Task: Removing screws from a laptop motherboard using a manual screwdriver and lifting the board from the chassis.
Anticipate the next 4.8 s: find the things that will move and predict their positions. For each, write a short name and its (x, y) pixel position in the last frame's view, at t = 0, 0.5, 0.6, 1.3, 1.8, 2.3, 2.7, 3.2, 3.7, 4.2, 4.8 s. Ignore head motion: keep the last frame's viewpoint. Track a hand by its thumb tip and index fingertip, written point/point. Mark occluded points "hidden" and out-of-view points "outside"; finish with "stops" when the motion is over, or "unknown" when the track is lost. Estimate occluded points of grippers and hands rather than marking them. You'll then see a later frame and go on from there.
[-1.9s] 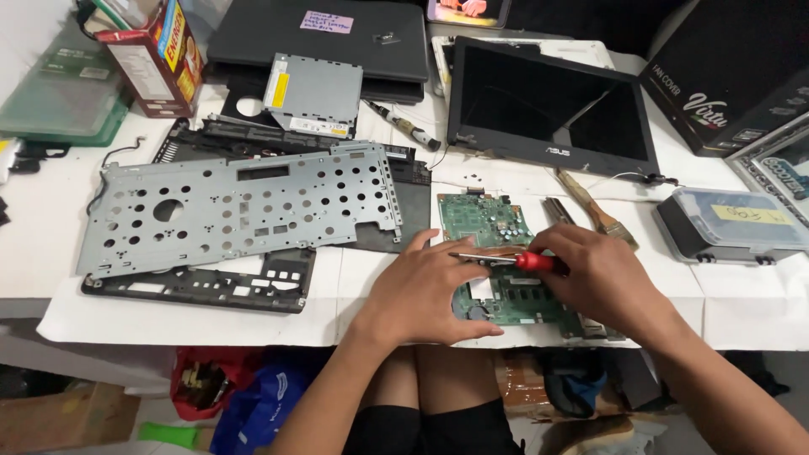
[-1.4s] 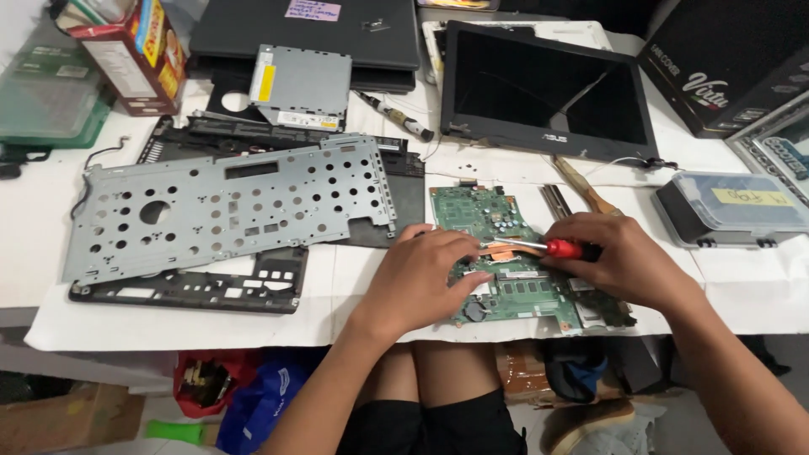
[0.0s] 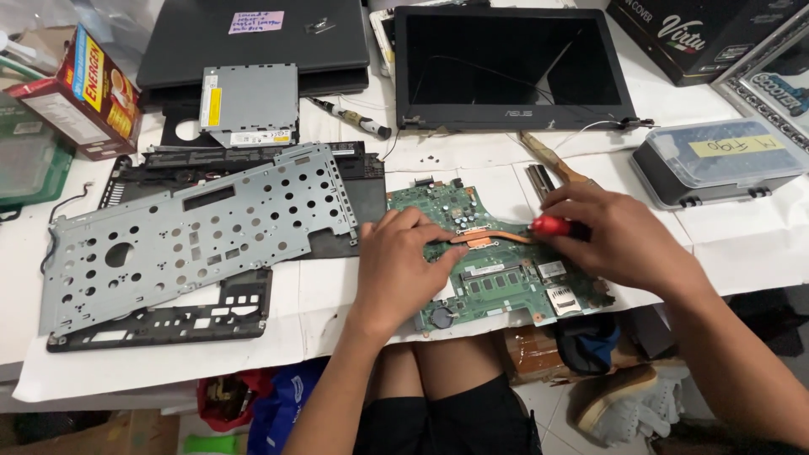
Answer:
red and black screwdriver: (549, 226) (564, 220) (568, 216) (572, 208) (577, 205) (575, 203) (544, 125) (493, 99) (481, 114) (500, 94) (509, 91)
tiny dark screw: hidden hidden hidden hidden hidden hidden hidden hidden (423, 163) (428, 138) (432, 138)
left hand: (465, 249)/(453, 239) (457, 240)/(455, 240) (454, 240)/(452, 240) (453, 239)/(452, 244) (455, 240)/(452, 243) (457, 242)/(451, 237) (455, 239)/(448, 232) (457, 237)/(449, 234) (453, 233)/(446, 232) (423, 125)/(429, 107) (436, 146)/(430, 139)
right hand: (542, 238)/(539, 222) (544, 228)/(554, 211) (548, 229)/(558, 214) (545, 229)/(559, 218) (545, 227)/(558, 211) (557, 217)/(566, 206) (567, 166)/(573, 135) (525, 58)/(538, 43) (507, 80)/(523, 62) (539, 55)/(555, 43) (554, 50)/(567, 41)

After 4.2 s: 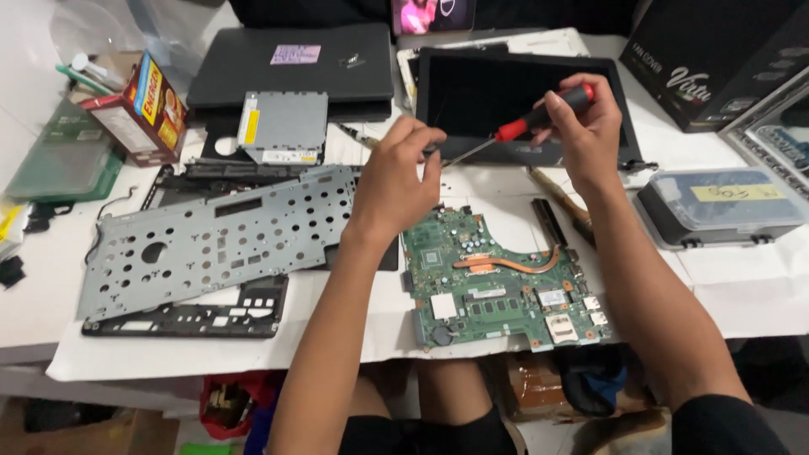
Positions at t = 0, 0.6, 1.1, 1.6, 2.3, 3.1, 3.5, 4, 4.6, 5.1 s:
red and black screwdriver: (512, 130) (521, 128) (518, 130) (518, 123) (508, 123) (496, 125) (499, 128) (487, 130) (491, 123) (496, 114)
tiny dark screw: (442, 166) (447, 166) (449, 169) (444, 149) (430, 136) (420, 127) (410, 120) (407, 119) (412, 120) (416, 116)
left hand: (438, 153)/(446, 138) (450, 173)/(445, 167) (446, 167)/(447, 171) (443, 149)/(439, 165) (427, 131)/(431, 153) (413, 123)/(427, 123) (411, 119)/(411, 124) (404, 122)/(409, 114) (410, 121)/(414, 114) (416, 122)/(416, 109)
right hand: (549, 98)/(564, 88) (562, 94)/(575, 87) (558, 97)/(570, 88) (566, 98)/(577, 92) (555, 117)/(572, 100) (539, 125)/(565, 114) (540, 116)/(557, 107) (522, 133)/(546, 124) (532, 115)/(543, 111) (536, 118)/(546, 98)

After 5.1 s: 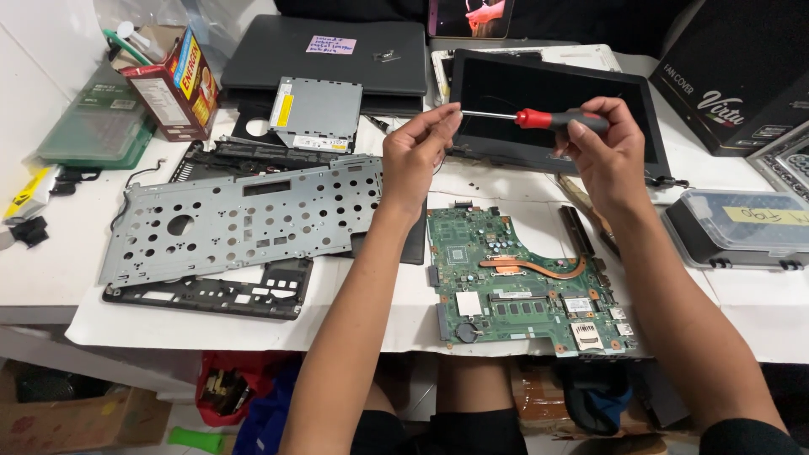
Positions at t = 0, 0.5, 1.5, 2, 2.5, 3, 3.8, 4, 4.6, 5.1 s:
red and black screwdriver: (532, 119) (535, 119) (533, 124) (551, 122) (616, 200) (582, 210) (568, 212) (568, 212) (556, 212) (552, 214)
tiny dark screw: (460, 110) (449, 113) (456, 121) (465, 129) (532, 243) (520, 255) stops
left hand: (458, 117)/(457, 105) (445, 113)/(450, 111) (453, 119)/(455, 124) (460, 121)/(456, 118) (515, 237)/(514, 236) (521, 276)/(514, 264) stops
right hand: (574, 125)/(585, 107) (575, 125)/(588, 104) (570, 130)/(585, 102) (603, 110)/(616, 101) (670, 167)/(708, 130) (615, 183)/(642, 140) (586, 198)/(612, 148) (587, 194)/(613, 146) (604, 180)/(612, 147) (562, 184)/(594, 150)

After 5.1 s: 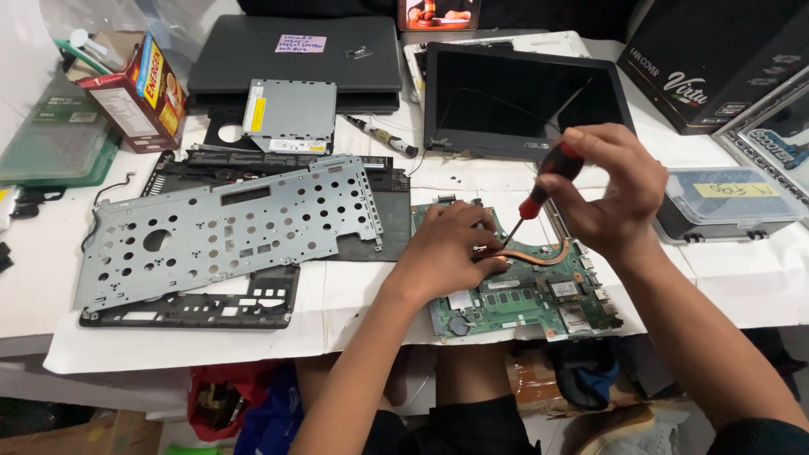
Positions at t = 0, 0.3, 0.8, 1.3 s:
right hand: (540, 174)/(569, 140) (556, 157)/(557, 115) (582, 162)/(557, 124) (557, 165)/(542, 127)

